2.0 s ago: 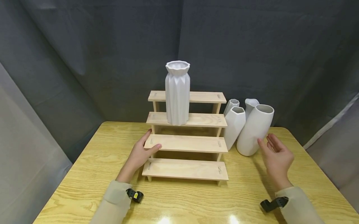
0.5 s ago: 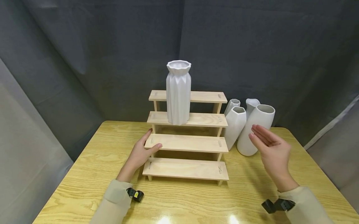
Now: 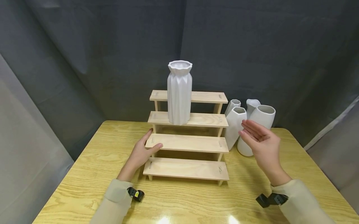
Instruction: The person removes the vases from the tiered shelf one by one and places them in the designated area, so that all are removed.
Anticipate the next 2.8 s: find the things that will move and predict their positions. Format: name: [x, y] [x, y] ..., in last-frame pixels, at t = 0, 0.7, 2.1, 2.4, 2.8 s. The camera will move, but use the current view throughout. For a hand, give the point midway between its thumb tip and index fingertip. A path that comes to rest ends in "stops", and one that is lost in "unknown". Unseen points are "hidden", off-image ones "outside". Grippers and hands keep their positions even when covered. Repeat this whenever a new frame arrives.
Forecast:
right hand: [246, 127] [231, 119] [212, 110] [208, 109] [204, 108]

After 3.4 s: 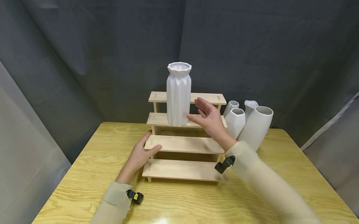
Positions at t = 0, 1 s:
right hand: [198, 107] [188, 104]

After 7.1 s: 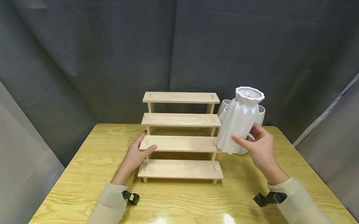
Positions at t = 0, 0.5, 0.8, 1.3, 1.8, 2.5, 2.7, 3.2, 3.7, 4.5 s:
white pleated ceramic vase: [238, 121] [243, 125] [245, 129] [245, 133] [240, 137] [235, 141] [235, 141] [233, 143] stops
right hand: [241, 129] [245, 133] [246, 136] [246, 140] [242, 142] [238, 145] [238, 146] [236, 147] [235, 148] [238, 150]

